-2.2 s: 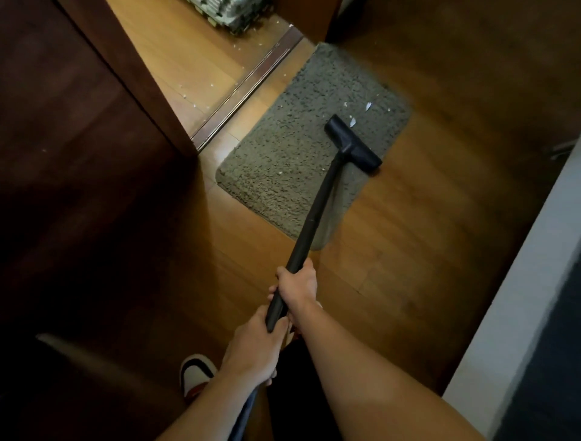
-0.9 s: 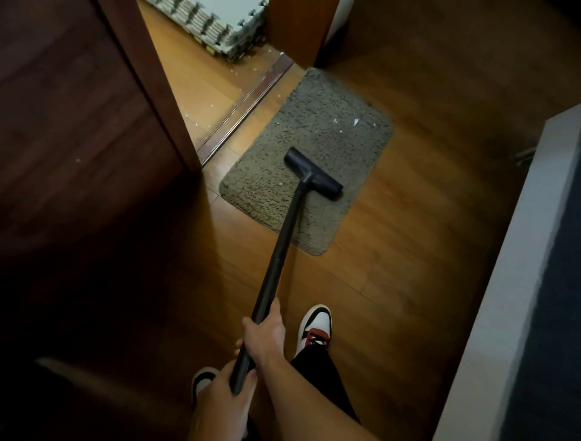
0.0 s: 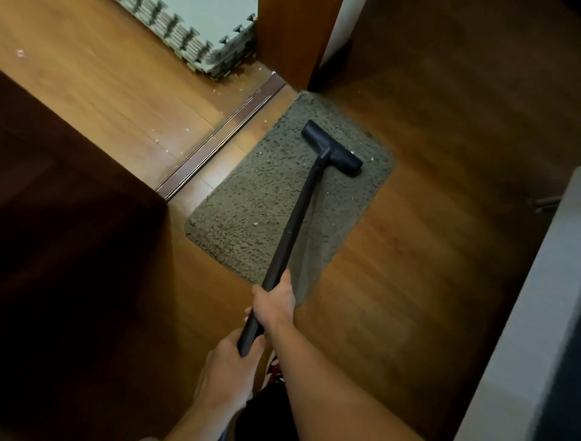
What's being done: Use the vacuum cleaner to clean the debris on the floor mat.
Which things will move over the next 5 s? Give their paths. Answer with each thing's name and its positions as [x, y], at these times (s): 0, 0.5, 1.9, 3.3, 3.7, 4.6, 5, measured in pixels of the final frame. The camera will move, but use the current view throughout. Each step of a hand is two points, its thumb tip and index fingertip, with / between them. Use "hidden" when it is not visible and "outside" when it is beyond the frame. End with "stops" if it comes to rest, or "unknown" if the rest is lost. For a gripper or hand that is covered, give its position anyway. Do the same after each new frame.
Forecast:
black vacuum wand with floor nozzle: [290, 233] [293, 227] [309, 225] [236, 279] [279, 248] [310, 219] [251, 269]
left hand: [261, 331]/[260, 336] [269, 320]/[267, 333] [280, 320]/[276, 335] [184, 402]/[179, 414] [244, 352]/[239, 368] [290, 306]/[286, 321] [208, 380]/[204, 393]
right hand: [259, 288]/[278, 268] [263, 276]/[282, 262] [275, 274]/[289, 263] [197, 333]/[220, 317] [244, 300]/[265, 282] [282, 264]/[294, 257] [216, 320]/[234, 309]

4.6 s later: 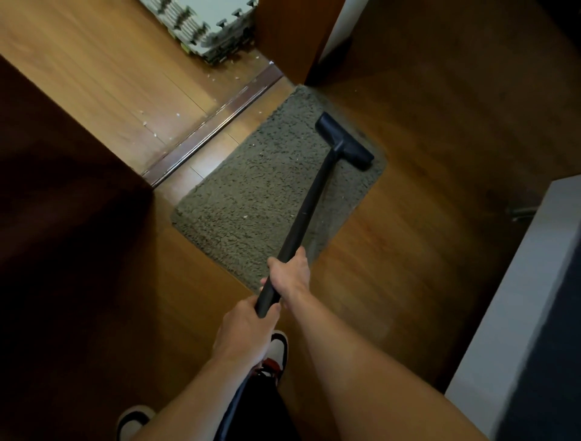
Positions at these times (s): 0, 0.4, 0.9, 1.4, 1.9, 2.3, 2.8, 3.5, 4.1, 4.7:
black vacuum wand with floor nozzle: [304, 216] [243, 264] [221, 286] [276, 242] [318, 198] [289, 226] [178, 309] [117, 361] [254, 247] [328, 201]
left hand: [280, 303]/[275, 318] [194, 375]/[189, 387] [162, 415]/[159, 428] [248, 347]/[241, 350] [300, 283]/[292, 291] [264, 321]/[255, 333] outside outside [219, 350]/[218, 348] [306, 283]/[298, 287]
right hand: [273, 260]/[285, 253] [204, 314]/[222, 303] [178, 343]/[198, 330] [242, 291]/[255, 284] [287, 244]/[298, 239] [254, 272]/[268, 266] [134, 377]/[160, 354] outside/[98, 416] [217, 303]/[237, 286] [294, 246]/[307, 239]

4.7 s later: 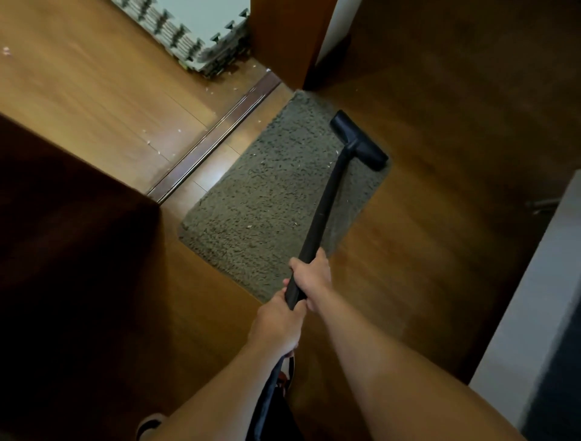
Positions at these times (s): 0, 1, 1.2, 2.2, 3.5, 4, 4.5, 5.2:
black vacuum wand with floor nozzle: [323, 214] [255, 301] [286, 277] [333, 252] [336, 243] [339, 220] [279, 262] [279, 253]
left hand: [304, 299]/[297, 302] [212, 420]/[202, 421] [254, 380]/[242, 385] [302, 342]/[290, 346] [313, 328]/[304, 336] [316, 297]/[306, 309] [249, 359]/[244, 372] [252, 347]/[246, 352]
right hand: [292, 261]/[305, 252] [212, 360]/[240, 335] [249, 330]/[268, 313] [294, 299]/[308, 289] [303, 289]/[316, 279] [305, 262]/[318, 254] [243, 314]/[261, 299] [242, 301]/[259, 292]

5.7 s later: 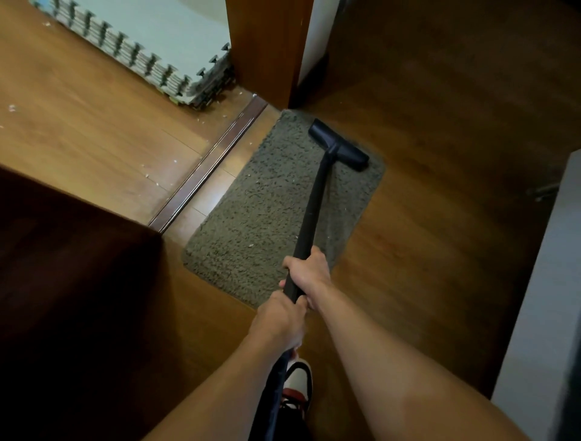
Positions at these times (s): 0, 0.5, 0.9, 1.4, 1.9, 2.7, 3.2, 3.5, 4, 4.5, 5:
black vacuum wand with floor nozzle: [311, 216] [284, 268] [248, 313] [292, 253] [318, 226] [252, 303] [309, 255] [343, 226] [305, 269] [190, 414] outside
left hand: [303, 295]/[295, 313] [267, 371]/[263, 388] outside [280, 349]/[277, 364] [306, 317]/[304, 332] [215, 428]/[215, 439] [290, 354]/[290, 364] [327, 309]/[328, 319] [282, 378]/[282, 389] outside outside
right hand: [286, 261]/[298, 255] [255, 322]/[271, 306] [213, 375]/[239, 346] [264, 306]/[279, 286] [289, 278]/[303, 262] [212, 367]/[242, 335] [278, 310]/[299, 288] [313, 273]/[325, 261] [272, 323]/[295, 302] outside/[191, 435] outside

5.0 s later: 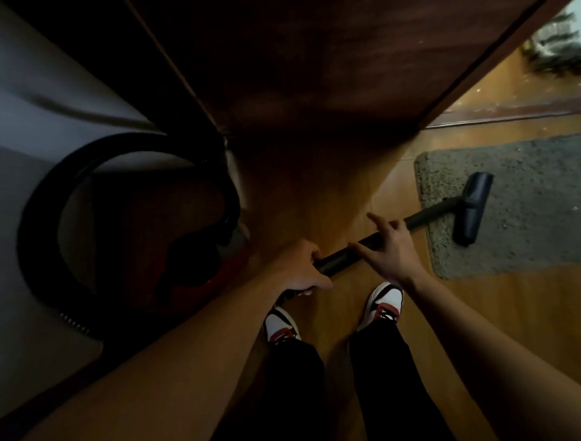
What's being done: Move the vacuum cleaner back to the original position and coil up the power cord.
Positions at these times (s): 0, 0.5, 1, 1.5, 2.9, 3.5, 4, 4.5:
black vacuum wand with floor nozzle: [386, 236] [334, 237] [279, 244] [200, 255] [133, 330] outside hidden hidden
left hand: [330, 286]/[323, 269] [277, 269]/[266, 250] [182, 320]/[168, 303] [181, 311]/[154, 303] [25, 419]/outside unknown
right hand: [350, 242]/[369, 211] [280, 277]/[269, 255] [212, 274]/[207, 252] [151, 261]/[152, 245] [35, 344]/[65, 306] outside unknown

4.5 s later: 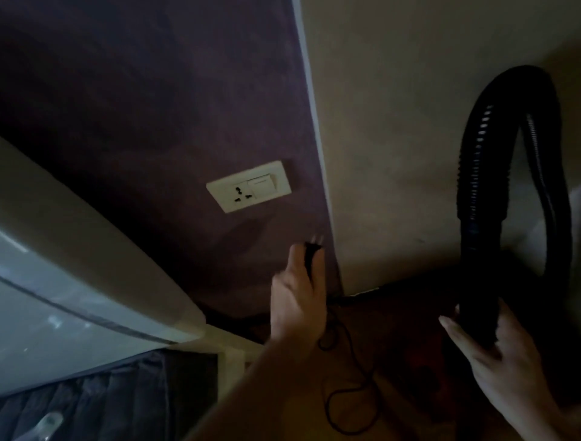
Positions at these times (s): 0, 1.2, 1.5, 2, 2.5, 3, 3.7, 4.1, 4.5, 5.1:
red and black vacuum cleaner body: [438, 371] [437, 364] [428, 361] [437, 389] [517, 434] outside hidden hidden hidden hidden
black power cord with plug: hidden [392, 371] [392, 371] [418, 437] outside hidden hidden hidden hidden hidden

